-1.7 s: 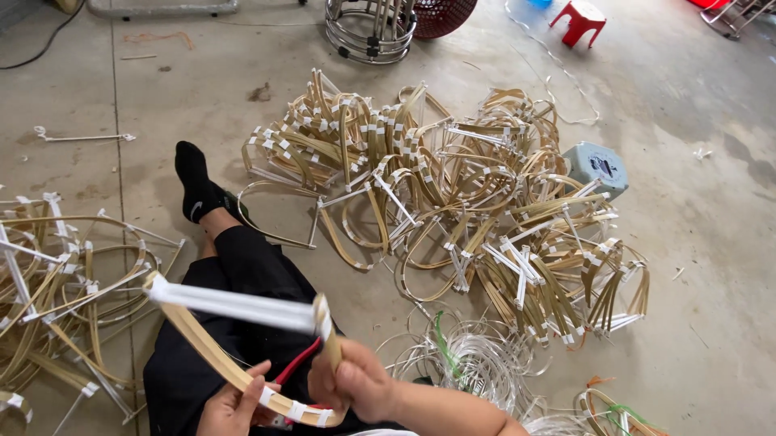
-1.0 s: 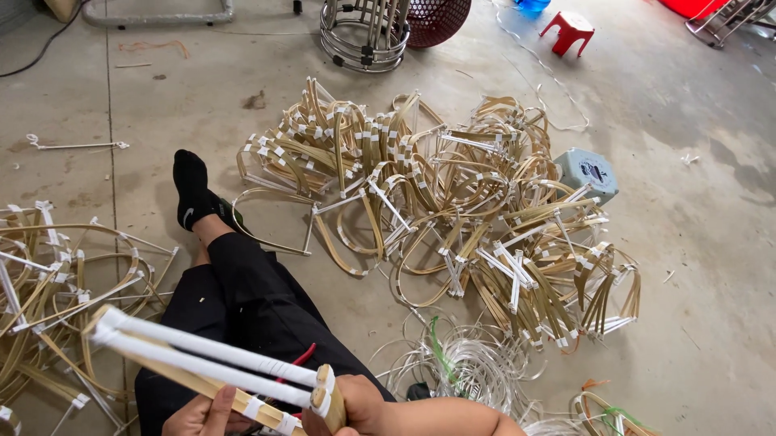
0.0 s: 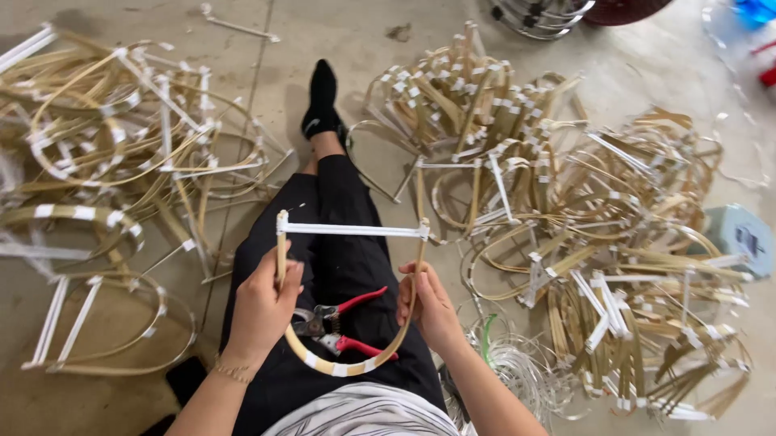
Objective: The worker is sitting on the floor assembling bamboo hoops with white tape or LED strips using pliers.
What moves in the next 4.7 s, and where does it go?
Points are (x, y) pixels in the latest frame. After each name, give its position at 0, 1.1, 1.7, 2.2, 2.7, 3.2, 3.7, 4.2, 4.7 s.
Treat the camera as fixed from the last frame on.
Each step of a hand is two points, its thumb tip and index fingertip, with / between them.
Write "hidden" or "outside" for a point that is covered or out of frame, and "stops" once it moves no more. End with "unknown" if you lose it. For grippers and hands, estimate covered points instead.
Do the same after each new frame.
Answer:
U-shaped bamboo hoop with white crossbar: (352, 291) (338, 304) (367, 269) (349, 262) (372, 280) (340, 246) (364, 272) (377, 286) (395, 293)
dark glove with green cuff: (476, 376) (476, 376) (476, 376) (447, 322) (371, 253) (362, 331) (365, 285) (349, 300) (402, 217)
left hand: (299, 265)/(292, 245) (284, 260)/(293, 251) (336, 322)/(340, 304) (322, 335)/(323, 335) (326, 338)/(342, 313) (288, 301)/(290, 275) (314, 304)/(323, 291) (334, 340)/(347, 311) (330, 345)/(343, 311)
right hand: (423, 274)/(403, 271) (379, 335)/(382, 310) (452, 344)/(455, 344) (451, 324)/(441, 303) (369, 256)/(376, 242) (347, 326)/(334, 322) (351, 282)/(345, 284) (381, 239)/(382, 225) (393, 225)/(393, 219)

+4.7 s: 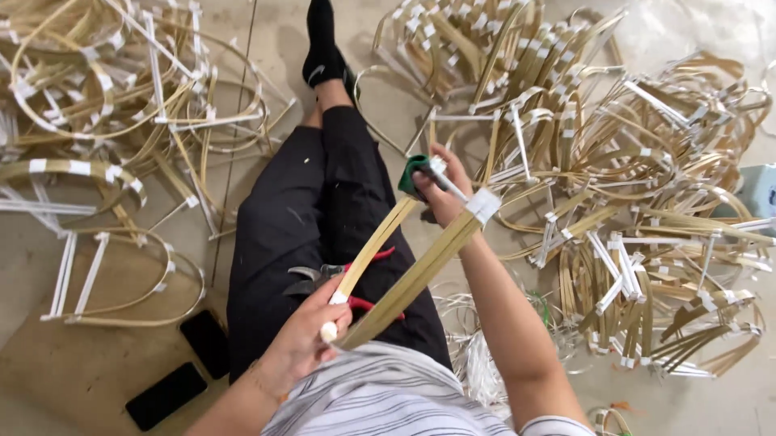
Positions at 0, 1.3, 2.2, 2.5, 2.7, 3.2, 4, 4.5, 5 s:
U-shaped bamboo hoop with white crossbar: (410, 257) (343, 307) (324, 279) (341, 223) (314, 214) hidden hidden hidden hidden
U-shaped bamboo hoop with white crossbar: (467, 151) (467, 151) (467, 151) (467, 151) (467, 151) (467, 151) (430, 152) (331, 234) (314, 261)
dark glove with green cuff: (418, 178) (338, 257) (361, 257) (368, 257) (404, 249) (475, 357) stops
left hand: (345, 307)/(357, 274) (339, 294)/(353, 275) (319, 294)/(333, 288) (311, 270)/(303, 244) (280, 261)/(281, 242) (252, 238)/(252, 230) (329, 238)/(317, 210) (269, 197)/(271, 183) (232, 203)/(239, 187)
right hand: (408, 187)/(408, 180) (351, 253)/(361, 236) (397, 242)/(389, 235) (389, 236)/(387, 252) (402, 254)/(409, 239) (453, 273)/(462, 256) (476, 165)/(470, 176) (385, 273)/(389, 272) (368, 295)/(349, 287)

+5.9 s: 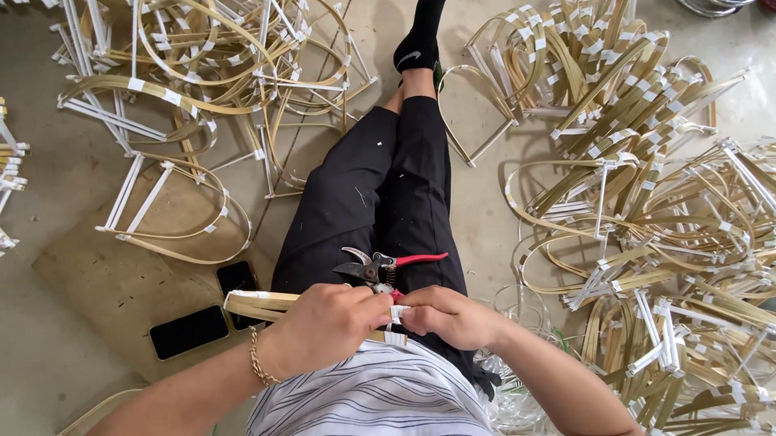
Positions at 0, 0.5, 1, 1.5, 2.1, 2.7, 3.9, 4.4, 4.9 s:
U-shaped bamboo hoop with white crossbar: (333, 317) (332, 319) (313, 325) (298, 337) (336, 363) (332, 287) (335, 359) (317, 351) (330, 356)
red-handled pruning shears: (388, 271) (388, 271) (396, 288) (441, 292) (429, 312) (455, 268) (475, 270) (425, 300) (426, 304)
left hand: (386, 324)/(383, 309) (386, 328)/(387, 313) (340, 202)/(353, 172) (369, 270)/(388, 240) (388, 281)/(399, 283) (321, 211)/(327, 191) (379, 267)/(379, 279) (371, 259)/(388, 256) (379, 268)/(388, 272)
right hand: (409, 311)/(405, 320) (407, 322)/(405, 332) (406, 321)/(412, 254) (443, 351)/(427, 306) (438, 360)/(429, 292) (433, 304)/(427, 271) (448, 314)/(449, 295) (426, 353)/(420, 285) (430, 346)/(425, 287)

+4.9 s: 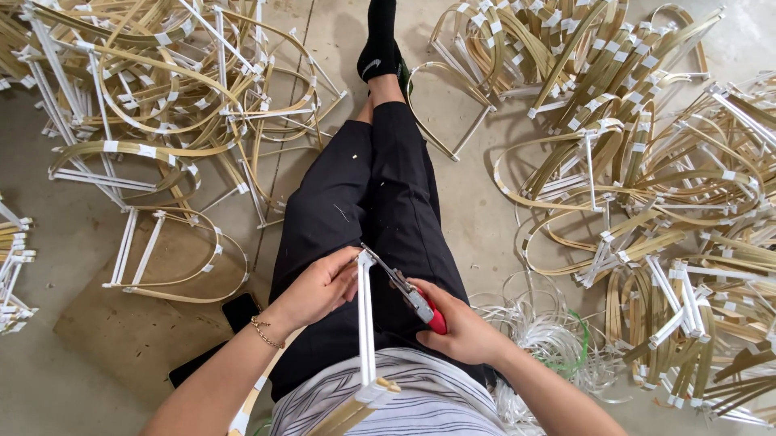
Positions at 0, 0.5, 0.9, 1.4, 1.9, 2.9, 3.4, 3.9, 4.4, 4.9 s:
U-shaped bamboo hoop with white crossbar: (321, 363) (332, 254) (364, 217) (366, 213) (364, 229) (411, 249) (455, 260) (433, 257) (410, 252) (414, 281)
dark glove with green cuff: (502, 369) (502, 369) (502, 369) (502, 369) (495, 308) (392, 247) (406, 258) (411, 226) (454, 193) (418, 230)
red-handled pruning shears: (412, 297) (384, 292) (374, 301) stops
left hand: (359, 270)/(369, 272) (288, 192)/(294, 172) (294, 195)/(277, 158) (358, 258)/(360, 226) (354, 288)/(365, 279) (365, 288)/(380, 270) (363, 283)/(364, 255) (375, 296)/(389, 273) (370, 297)/(386, 275) (375, 286)/(387, 260)
right hand: (421, 338)/(408, 280) (395, 318)/(395, 266) (410, 267)/(410, 243) (493, 290)/(496, 278) (506, 314)/(497, 301) (400, 242)/(397, 231) (403, 245)/(396, 244) (416, 223)/(420, 207) (426, 205)/(446, 191) (402, 237)/(411, 221)

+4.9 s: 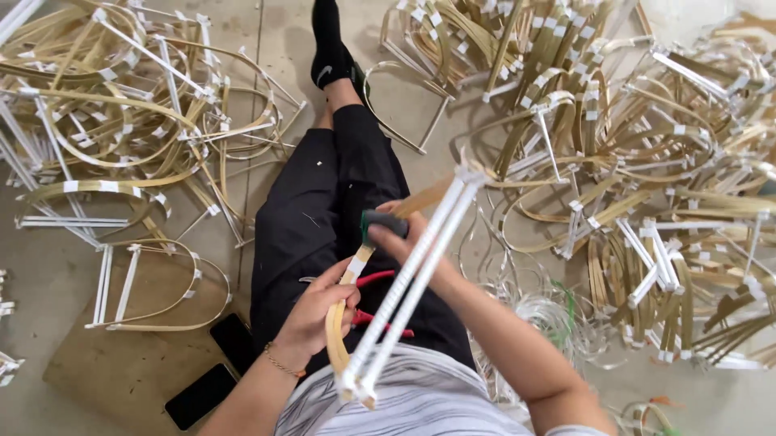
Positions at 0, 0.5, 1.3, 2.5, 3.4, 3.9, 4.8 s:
U-shaped bamboo hoop with white crossbar: (394, 279) (390, 265) (363, 196) (225, 157) stops
U-shaped bamboo hoop with white crossbar: hidden hidden hidden hidden (334, 259) (337, 264) (316, 262)
dark glove with green cuff: (383, 225) (368, 248) (389, 261) (471, 337) stops
left hand: (352, 287)/(361, 260) (354, 282)/(357, 256) (323, 253)/(311, 239) (269, 276)/(272, 266) (250, 236)/(273, 258) (251, 246)/(279, 254) (262, 240)/(274, 228)
right hand: (371, 235)/(378, 218) (364, 244)/(365, 236) (388, 262)/(390, 249) (471, 232)/(485, 228) (406, 229)/(403, 203) (400, 245)/(389, 236) (367, 303)/(358, 269)

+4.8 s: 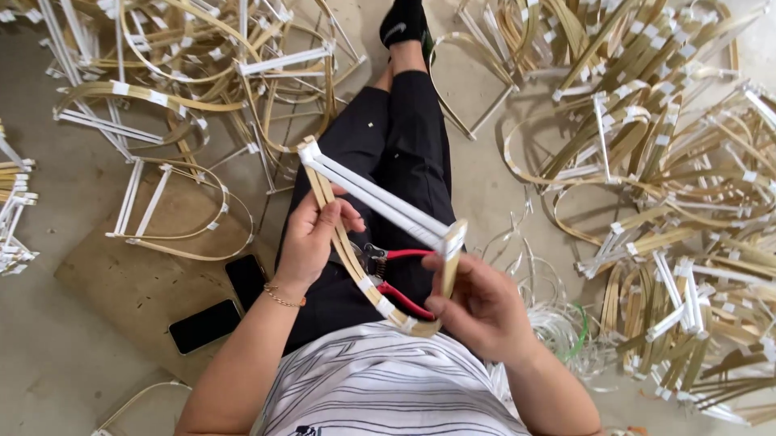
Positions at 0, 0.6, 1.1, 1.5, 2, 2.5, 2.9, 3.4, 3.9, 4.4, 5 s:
U-shaped bamboo hoop with white crossbar: (388, 242) (516, 261) (459, 267) (453, 285) (439, 300) (426, 274) (415, 213) (429, 213) (433, 218) (437, 227) (450, 234)
dark glove with green cuff: (492, 345) (492, 345) (492, 345) (492, 345) (492, 345) (485, 327) (476, 288) (423, 288) (432, 254) (441, 222) (405, 264)
left hand: (333, 204)/(346, 194) (388, 299)/(399, 258) (377, 249)/(393, 246) (405, 272)/(414, 275) (399, 261)/(404, 265) (371, 251)/(377, 237) (378, 262)/(392, 262) (386, 257)/(401, 252) (387, 253)/(407, 244) (383, 251)/(405, 243) (382, 245)/(399, 244)
right hand: (438, 299)/(435, 262) (534, 248)/(530, 217) (515, 242)/(511, 211) (433, 255)/(444, 225) (417, 238)/(424, 221) (472, 334)/(485, 323) (480, 283)/(474, 254) (413, 251)/(421, 216) (425, 236)/(438, 202) (447, 207)/(455, 187) (394, 249)/(420, 206)

